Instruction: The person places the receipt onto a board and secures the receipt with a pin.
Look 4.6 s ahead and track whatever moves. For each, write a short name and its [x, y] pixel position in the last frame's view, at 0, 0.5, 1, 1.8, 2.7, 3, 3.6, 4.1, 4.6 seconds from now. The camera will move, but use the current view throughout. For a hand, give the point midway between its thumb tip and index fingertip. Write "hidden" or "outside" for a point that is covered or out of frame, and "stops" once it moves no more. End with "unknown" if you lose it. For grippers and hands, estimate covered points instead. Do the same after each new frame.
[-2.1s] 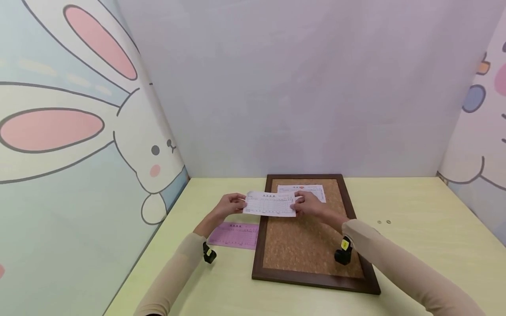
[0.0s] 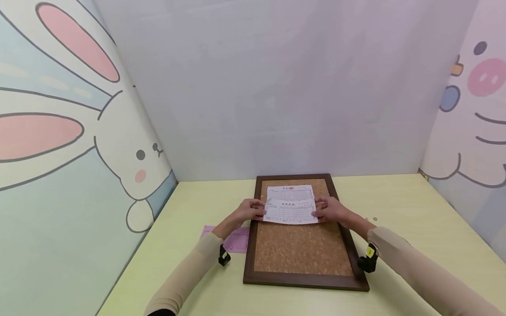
right hand: [315, 211] [316, 211] [316, 210] [315, 215] [316, 216] [316, 218] [320, 215] [335, 210] [350, 208]

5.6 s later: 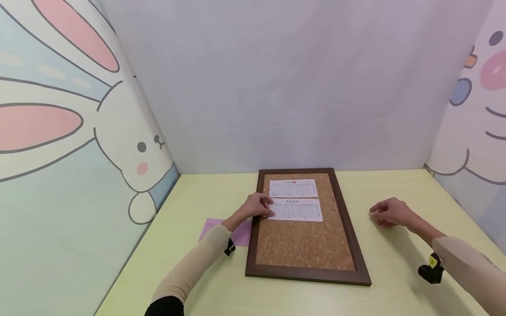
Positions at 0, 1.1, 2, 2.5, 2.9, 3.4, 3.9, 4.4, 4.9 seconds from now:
small metal thumbtack: [369, 213] [369, 214] [356, 205] [348, 205] [338, 205] [329, 205] [315, 207] [307, 212] [306, 216]
right hand: [377, 217] [375, 217] [361, 209] [353, 207] [344, 208] [331, 209] [317, 210] [309, 215] [307, 221]

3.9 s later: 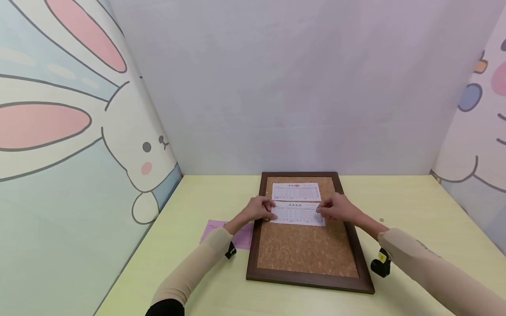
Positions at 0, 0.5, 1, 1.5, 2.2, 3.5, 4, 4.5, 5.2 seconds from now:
small metal thumbtack: [318, 211] [310, 216] [308, 219] [307, 219] [306, 215] [306, 206] [304, 203] stops
right hand: [320, 214] [312, 219] [309, 224] [308, 224] [309, 219] [309, 212] [307, 207] stops

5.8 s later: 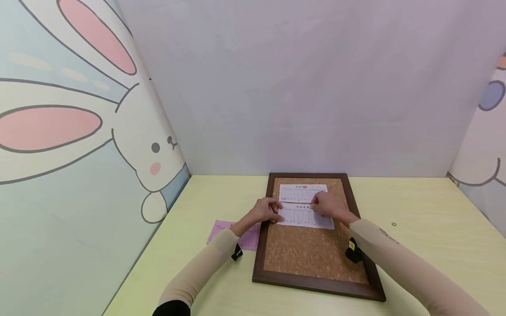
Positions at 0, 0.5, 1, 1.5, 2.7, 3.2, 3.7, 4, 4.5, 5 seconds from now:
left hand: [283, 217] [283, 217] [283, 217] [282, 217] [283, 217] [283, 218] [268, 217] [255, 216] [228, 218] [212, 223]
right hand: [315, 209] [314, 209] [314, 210] [314, 209] [314, 210] [314, 210] [315, 210] [312, 216] [307, 220] [303, 226]

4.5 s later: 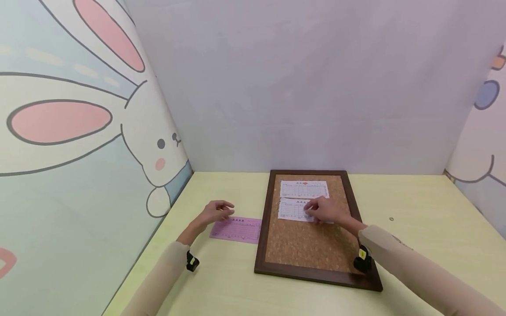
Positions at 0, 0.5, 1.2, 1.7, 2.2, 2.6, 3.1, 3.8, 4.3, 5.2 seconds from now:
pink receipt: [236, 229] [236, 229] [236, 228] [236, 227] [234, 226] [228, 225] [224, 222] [225, 220] [229, 218] [235, 220]
left hand: [231, 212] [216, 217] [220, 225] [218, 226] [213, 222] [207, 222] [202, 222] [203, 220] [206, 218] [212, 219]
right hand: [307, 214] [303, 220] [301, 222] [300, 221] [297, 221] [295, 219] [287, 221] [269, 224] [263, 223] [258, 228]

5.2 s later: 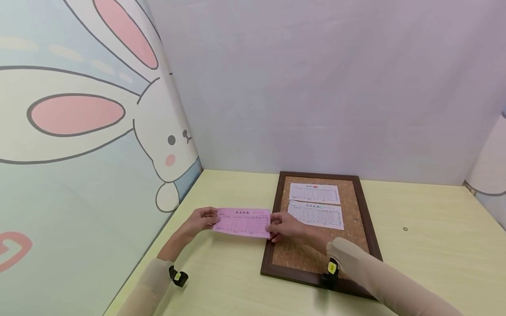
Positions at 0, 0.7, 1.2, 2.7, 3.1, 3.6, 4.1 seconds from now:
pink receipt: [243, 222] [248, 222] [254, 222] [274, 222] [280, 223] [287, 224] [294, 227]
left hand: [219, 219] [224, 219] [229, 219] [249, 220] [254, 221] [261, 221] [268, 225]
right hand: [265, 230] [272, 227] [278, 227] [300, 226] [306, 226] [313, 226] [322, 227]

